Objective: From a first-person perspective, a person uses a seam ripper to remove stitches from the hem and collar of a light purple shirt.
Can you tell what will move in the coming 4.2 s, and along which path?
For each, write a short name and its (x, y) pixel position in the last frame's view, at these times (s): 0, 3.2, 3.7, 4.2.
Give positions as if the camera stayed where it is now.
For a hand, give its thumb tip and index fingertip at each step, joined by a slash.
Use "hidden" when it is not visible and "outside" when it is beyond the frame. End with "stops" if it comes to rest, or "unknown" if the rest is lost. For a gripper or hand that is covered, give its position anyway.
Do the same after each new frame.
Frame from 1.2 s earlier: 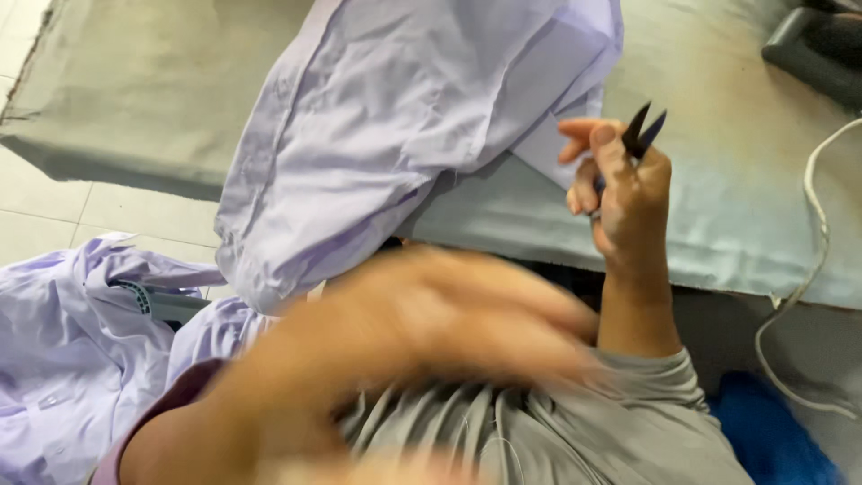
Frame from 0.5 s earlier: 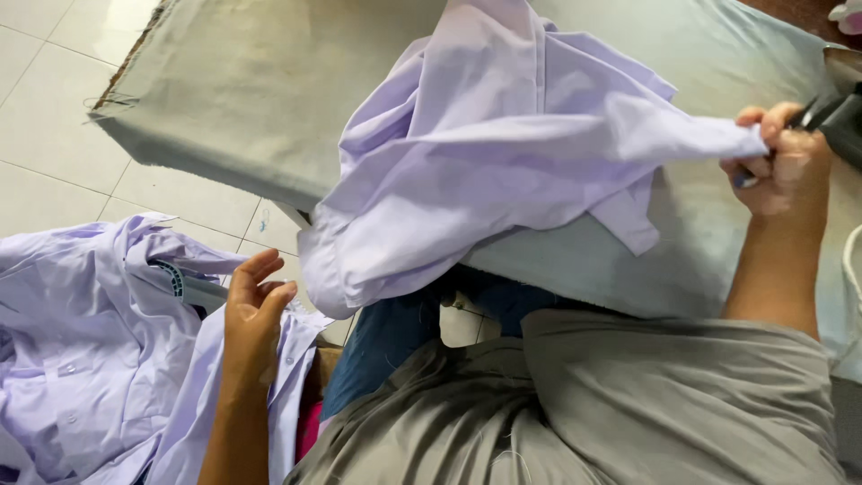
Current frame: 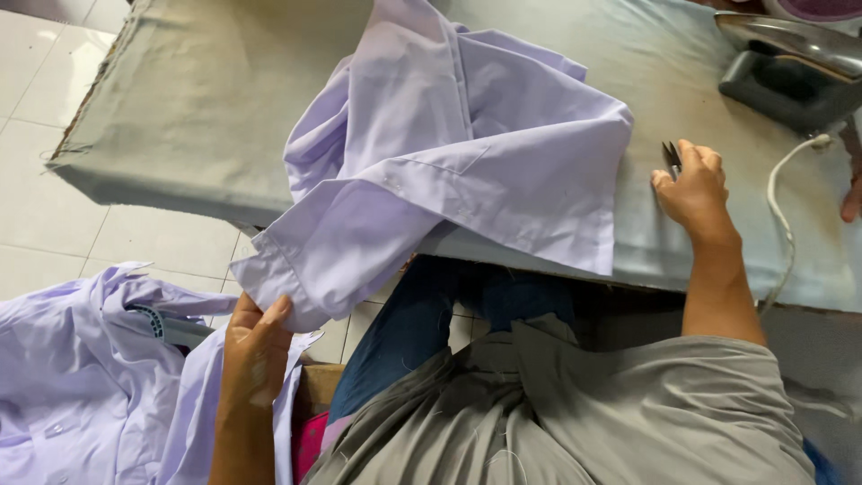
light purple shirt: (444, 162) (454, 130) (408, 144) (502, 165)
thread snips with blue-gray handle: (675, 167) (687, 150) stops
right hand: (662, 179)/(683, 158) (552, 172)/(563, 187) (550, 187)/(559, 201) (555, 191)/(560, 203)

